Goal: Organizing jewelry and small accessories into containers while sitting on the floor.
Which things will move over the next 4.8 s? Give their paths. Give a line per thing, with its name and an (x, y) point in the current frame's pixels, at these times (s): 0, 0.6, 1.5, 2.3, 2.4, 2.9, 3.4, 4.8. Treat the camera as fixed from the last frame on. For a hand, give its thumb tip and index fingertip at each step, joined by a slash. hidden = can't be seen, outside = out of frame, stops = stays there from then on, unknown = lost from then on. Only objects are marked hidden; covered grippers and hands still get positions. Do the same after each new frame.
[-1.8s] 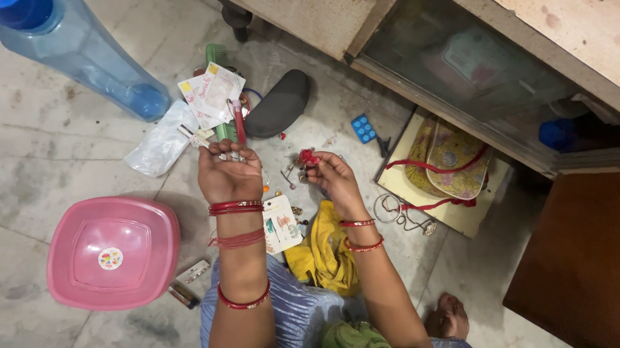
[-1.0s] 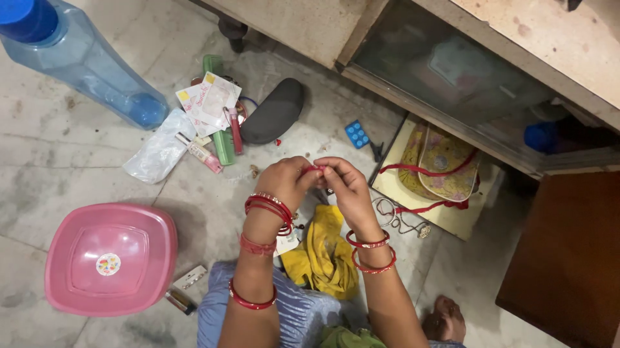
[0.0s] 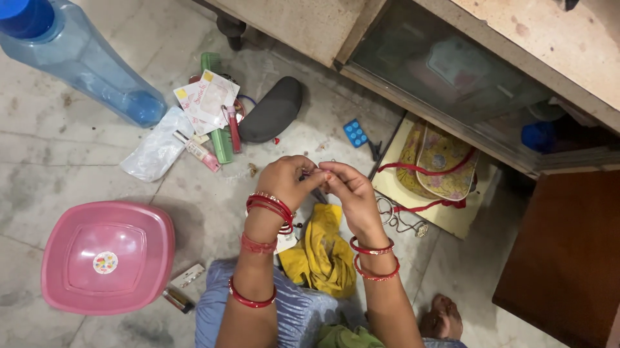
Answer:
dark glasses case: (272, 110) (272, 110) (272, 110) (272, 110) (272, 110) (272, 110) (272, 110) (334, 93)
bunch of small silver and pink earrings: hidden (283, 160) (237, 164) (233, 162) (232, 161) (232, 162) (233, 163) (215, 163)
left hand: (325, 176)/(311, 172) (265, 137)/(278, 143) (209, 155)/(221, 146) (210, 149)/(218, 141) (211, 150)/(218, 141) (206, 152)/(215, 143) (205, 153)/(214, 144) (187, 158)/(194, 146)
right hand: (328, 177)/(322, 166) (313, 155)/(311, 139) (276, 147)/(277, 140) (319, 164)/(324, 162) (322, 163)/(325, 159) (311, 173)/(312, 169) (304, 168)/(303, 167) (298, 133)/(294, 107)

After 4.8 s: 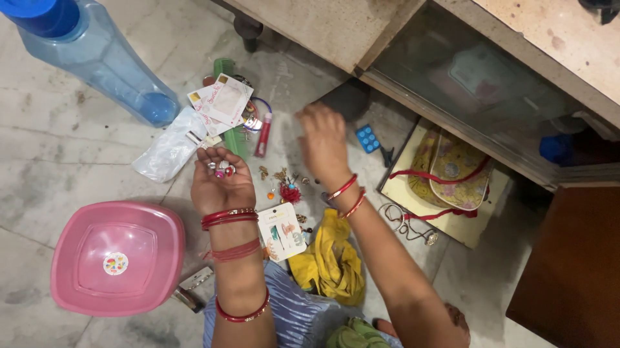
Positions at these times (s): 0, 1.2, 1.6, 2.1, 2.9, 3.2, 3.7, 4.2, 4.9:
red lip gloss tube: (263, 134) hidden hidden hidden (287, 143) (267, 134) stops
red tassel ornament: (290, 191) (290, 191) (290, 191) (290, 191) (290, 191) (290, 191) (290, 191) (290, 191) (300, 181)
bunch of small silver and pink earrings: (222, 168) (220, 169) (221, 171) (221, 168) (220, 169) (220, 169) (225, 163) (235, 163) (249, 161)
left hand: (194, 162)/(202, 151) (195, 153)/(199, 151) (195, 156)/(200, 153) (195, 154)/(201, 151) (194, 154)/(198, 150) (194, 154)/(197, 150) (197, 150)/(203, 147) (234, 136)/(242, 138) (227, 141)/(238, 145)
right hand: (306, 139)/(302, 113) (272, 153)/(262, 126) (262, 152)/(247, 130) (282, 137)/(276, 121) (282, 162)/(292, 141) (271, 149)/(278, 125) (288, 170)/(289, 166) (326, 181)/(320, 183) (319, 173)/(313, 170)

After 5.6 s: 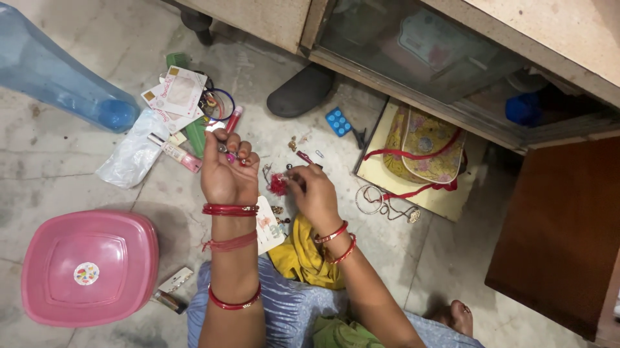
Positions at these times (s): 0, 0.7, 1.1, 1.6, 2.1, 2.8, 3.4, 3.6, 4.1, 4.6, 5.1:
red tassel ornament: (279, 184) (327, 172) (339, 168) (345, 170) (341, 182) (353, 178) (339, 184) (344, 178) (344, 180) (348, 178) (341, 177)
small gold earring: hidden hidden (328, 187) (326, 180) (326, 174) (330, 174) (330, 175) (328, 174) (326, 173) (329, 173) (323, 173)
left hand: (207, 133)/(221, 140) (209, 132)/(224, 138) (325, 177)/(315, 175) (317, 179)/(308, 174) (317, 174)/(311, 169) (316, 173)/(316, 169) (312, 165)/(313, 167) (312, 163)/(312, 167) (310, 164)/(311, 160) (311, 165)/(311, 163) (312, 164)/(314, 172)
right hand: (290, 180)/(291, 174) (335, 178)/(325, 174) (344, 178)/(328, 173) (346, 181)/(336, 171) (359, 172)/(344, 172) (343, 175)/(340, 169) (350, 174)/(335, 171) (341, 178)/(333, 170) (334, 182)/(335, 172) (342, 179)/(339, 172) (323, 182)/(331, 162)

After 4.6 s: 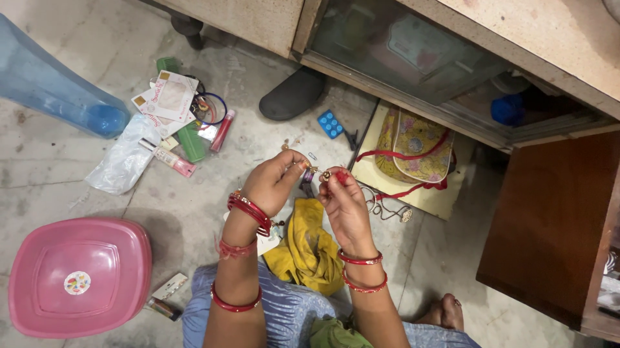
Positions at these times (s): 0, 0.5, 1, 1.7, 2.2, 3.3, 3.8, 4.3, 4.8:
red tassel ornament: (339, 178) (332, 177) (331, 180) (300, 179) (303, 174) stops
small gold earring: (321, 174) (314, 174) (312, 171) (325, 187) (334, 197) (330, 186) (332, 183) (334, 184) (330, 180)
left hand: (302, 166)/(302, 165) (303, 165)/(305, 173) (299, 163)/(302, 172) (283, 149)/(282, 157) (294, 155)/(293, 162) (328, 182)/(325, 182) (331, 189)/(327, 179) (328, 181)/(326, 174) (324, 177)/(327, 169)
right hand: (333, 179)/(331, 173) (314, 183)/(322, 163) (319, 177)/(315, 174) (303, 180)/(306, 166) (361, 176)/(338, 167) (336, 191)/(333, 182) (341, 188)/(336, 185) (333, 191)/(334, 181) (334, 191)/(338, 177)

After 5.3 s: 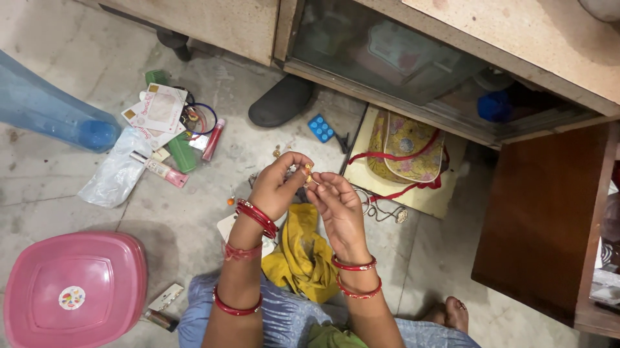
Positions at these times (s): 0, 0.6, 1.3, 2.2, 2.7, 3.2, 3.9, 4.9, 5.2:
pink plastic lid: (73, 294) (73, 294) (73, 294) (73, 294) (73, 294) (73, 294) (100, 277) outside outside
bunch of small silver and pink earrings: hidden (270, 175) (247, 159) hidden hidden hidden hidden hidden hidden
small gold earring: (309, 175) (290, 168) hidden hidden hidden hidden hidden hidden hidden
left hand: (304, 170)/(307, 165) (288, 173)/(287, 163) (215, 142)/(241, 123) (182, 136)/(196, 121) (176, 143)/(190, 132) (195, 140)/(202, 130) (110, 280)/(44, 306) outside outside
right hand: (322, 188)/(321, 175) (335, 188)/(333, 179) (299, 184)/(295, 178) (310, 165)/(298, 162) (284, 231)/(284, 232) (273, 232)/(276, 234) (287, 227)/(291, 228) (281, 230)/(287, 232) (281, 230)/(286, 232)

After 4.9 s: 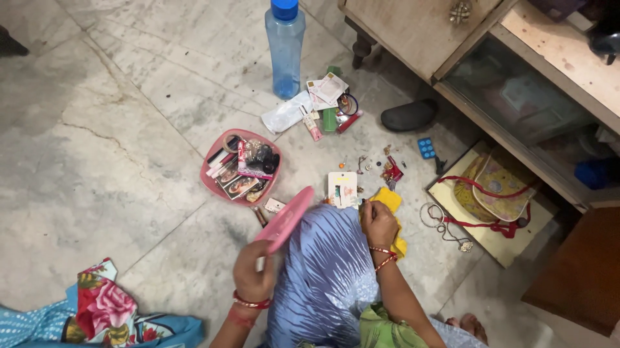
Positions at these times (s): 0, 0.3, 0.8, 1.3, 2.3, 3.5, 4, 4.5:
pink plastic lid: (284, 221) (238, 248) (250, 260) stops
left hand: (269, 250)/(268, 244) (191, 246)/(192, 241) (201, 228)/(167, 222) (197, 229)/(164, 225) (202, 226)/(169, 221) (197, 232)/(169, 231) unknown
right hand: (368, 201)/(369, 206) (367, 201)/(368, 207) (400, 201)/(388, 201) (353, 183)/(334, 173) (267, 165)/(261, 165) outside outside outside

